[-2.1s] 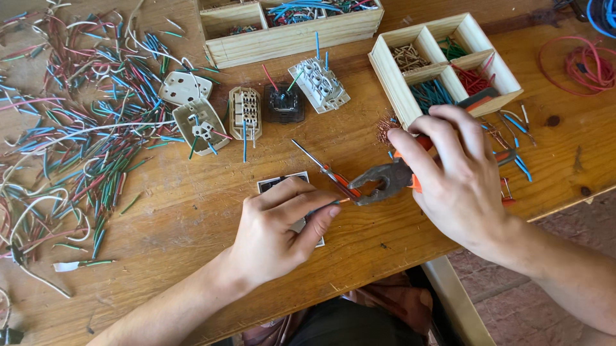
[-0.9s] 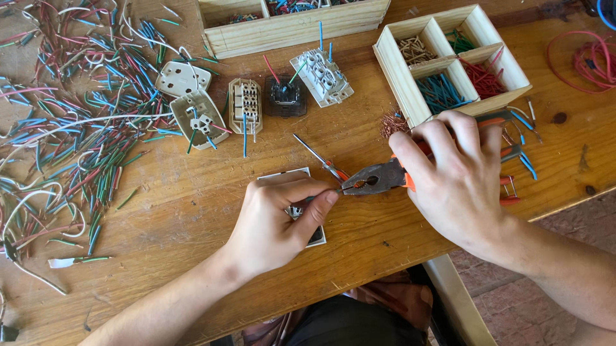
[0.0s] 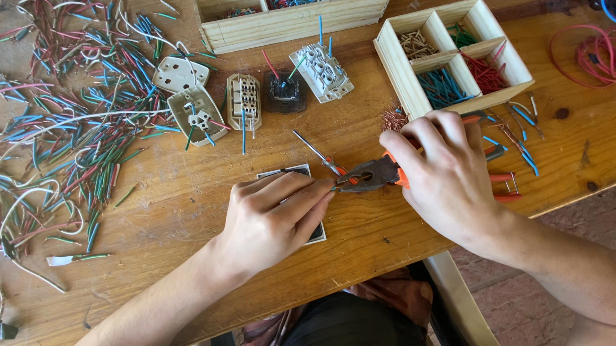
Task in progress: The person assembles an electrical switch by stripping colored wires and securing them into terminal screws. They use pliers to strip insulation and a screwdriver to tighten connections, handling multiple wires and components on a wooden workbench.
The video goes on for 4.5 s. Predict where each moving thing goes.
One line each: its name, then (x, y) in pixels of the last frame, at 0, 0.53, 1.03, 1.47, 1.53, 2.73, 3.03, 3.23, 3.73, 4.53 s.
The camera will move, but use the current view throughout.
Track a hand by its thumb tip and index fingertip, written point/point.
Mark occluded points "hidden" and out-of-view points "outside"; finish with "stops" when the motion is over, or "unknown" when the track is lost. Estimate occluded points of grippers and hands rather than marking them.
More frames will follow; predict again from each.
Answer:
orange and grey combination pliers: (398, 169) (398, 168) (395, 167) (397, 168) (396, 167) (392, 166) (393, 165) (395, 164) (394, 165) (392, 157)
short blue wire: (331, 190) (329, 185) (328, 182) (330, 183) (330, 182) (327, 180) (318, 184) (327, 180) (329, 178) (325, 172)
left hand: (327, 192)/(328, 185) (328, 188)/(325, 192) (327, 191)/(328, 181) (328, 193)/(326, 185) (324, 186)/(320, 196) (323, 188)/(327, 173) (328, 197)/(326, 174) (324, 190)/(322, 180) (326, 185)/(319, 190) (322, 178)/(321, 198)
right hand: (419, 162)/(387, 137) (419, 164)/(387, 139) (416, 163)/(385, 137) (416, 159)/(387, 139) (416, 157)/(386, 138) (414, 159)/(384, 135) (413, 155)/(385, 134) (419, 159)/(386, 133) (415, 158)/(387, 136) (413, 152)/(381, 125)

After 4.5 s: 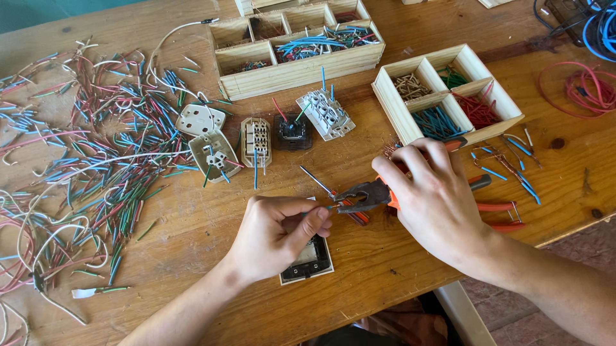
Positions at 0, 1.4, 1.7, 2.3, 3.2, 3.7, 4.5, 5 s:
short blue wire: (328, 207) (328, 210) (330, 208) (327, 205) (312, 210) (315, 211) (328, 203) (324, 206)
left hand: (325, 212)/(325, 230) (312, 219)/(324, 205) (328, 214)/(325, 228) (323, 211)/(326, 204) (327, 215)/(326, 206) (324, 221)/(321, 207) (324, 210)/(326, 220) (320, 215)/(321, 209)
right hand: (410, 186)/(378, 162) (412, 190)/(382, 170) (412, 191)/(384, 172) (411, 187)/(381, 165) (407, 184)/(379, 167) (411, 190)/(379, 171) (412, 189)/(384, 174) (410, 192)/(383, 177)

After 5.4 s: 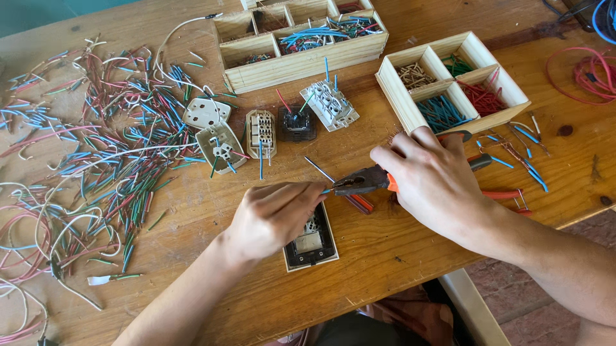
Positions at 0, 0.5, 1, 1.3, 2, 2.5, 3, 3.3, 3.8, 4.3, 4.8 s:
short blue wire: (325, 192) (325, 195) (326, 191) (324, 192) (323, 193) (325, 195) (326, 190) (324, 191) (323, 188) (311, 197) (320, 192)
left hand: (321, 200)/(322, 190) (323, 204)/(320, 195) (324, 197)/(322, 208) (312, 202)/(321, 187) (325, 204)/(320, 194) (315, 205)/(319, 194) (323, 200)/(323, 190) (319, 204)/(318, 195) (321, 197)/(316, 189) (322, 197)/(319, 192) (325, 199)/(323, 193)
right hand: (411, 179)/(386, 163) (402, 173)/(371, 156) (408, 174)/(377, 154) (412, 176)/(378, 158) (413, 173)/(381, 156) (413, 178)/(381, 160) (416, 172)/(383, 157) (410, 171)/(382, 158) (407, 167)/(382, 155) (404, 165)/(381, 146) (397, 165)/(378, 153)

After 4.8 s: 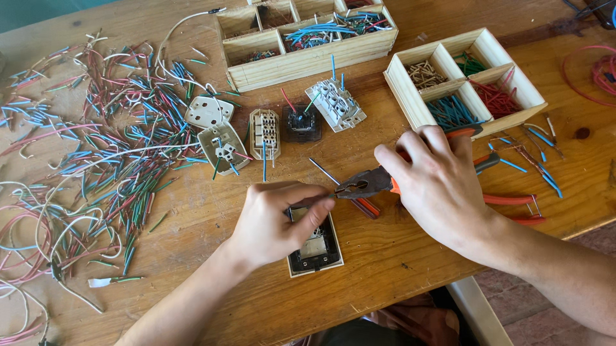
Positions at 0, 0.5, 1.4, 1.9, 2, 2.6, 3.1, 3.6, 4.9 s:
left hand: (331, 204)/(329, 197) (327, 207)/(328, 197) (327, 207)/(327, 200) (329, 210)/(330, 199) (330, 210)/(327, 201) (320, 197)/(325, 193) (337, 202)/(339, 198) (343, 216)/(339, 197) (327, 208)/(325, 200)
right hand: (406, 169)/(386, 156) (410, 173)/(384, 160) (412, 170)/(386, 156) (418, 173)/(391, 159) (422, 177)/(390, 162) (384, 192)/(403, 176) (374, 189)/(388, 164) (357, 194)/(352, 191) (354, 195)/(352, 192)

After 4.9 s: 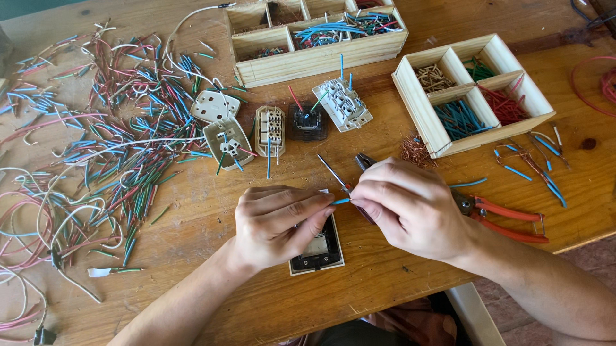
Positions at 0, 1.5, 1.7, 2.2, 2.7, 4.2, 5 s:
orange and grey combination pliers: (380, 178) (380, 178) (380, 178) (380, 178) (380, 178) (380, 178) (398, 196)
short blue wire: (342, 202) (336, 188) (332, 214) (320, 242) (326, 241) stops
black switch plate with white rim: (315, 238) (311, 231) (310, 212) (306, 198) (315, 195) (304, 193) (304, 193)
short red wire: hidden hidden hidden hidden hidden (516, 117) (401, 166)
left hand: (331, 210)/(329, 203) (313, 281)/(319, 210) (314, 250)/(310, 194) (316, 219)/(309, 192) (354, 214)/(353, 199) (499, 151)/(492, 112) (399, 186)/(403, 180)
right hand: (359, 199)/(356, 195) (351, 186)/(342, 183) (339, 210)/(336, 205) (342, 239)/(335, 239) (363, 225)/(372, 228) (525, 116)/(523, 102) (401, 220)/(415, 215)

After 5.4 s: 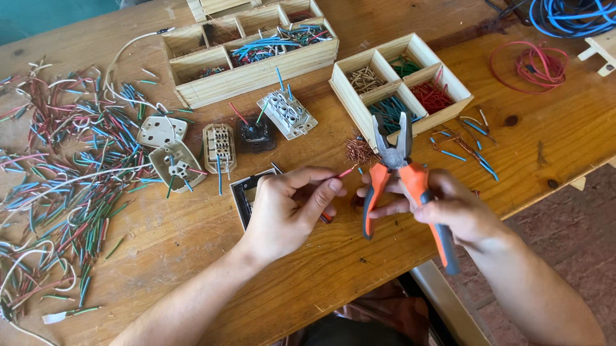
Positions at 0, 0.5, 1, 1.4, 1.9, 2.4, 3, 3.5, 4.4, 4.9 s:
orange and grey combination pliers: (398, 176) (377, 204) (378, 203) (375, 200) (374, 194) (373, 196) (381, 170) (391, 180) (359, 186) (380, 177)
short red wire: (343, 174) (351, 187) (351, 194) (352, 193) (343, 190) (343, 195) (329, 173) (329, 177) (316, 160) (309, 165)
left hand: (332, 183)/(340, 184) (341, 199)/(343, 201) (335, 200)/(344, 203) (341, 201)/(340, 198) (334, 197)/(334, 205) (340, 196)/(345, 205) (325, 182)/(335, 185) (329, 182)/(339, 184) (312, 168)/(317, 160) (299, 172)/(315, 162)
right hand: (412, 222)/(370, 177) (381, 222)/(388, 222) (380, 212)/(395, 221) (375, 213)/(380, 193) (372, 204)/(398, 188) (377, 203)/(374, 193) (385, 190)/(366, 191) (404, 200)/(382, 205) (363, 203)/(362, 174) (389, 200)/(369, 185)

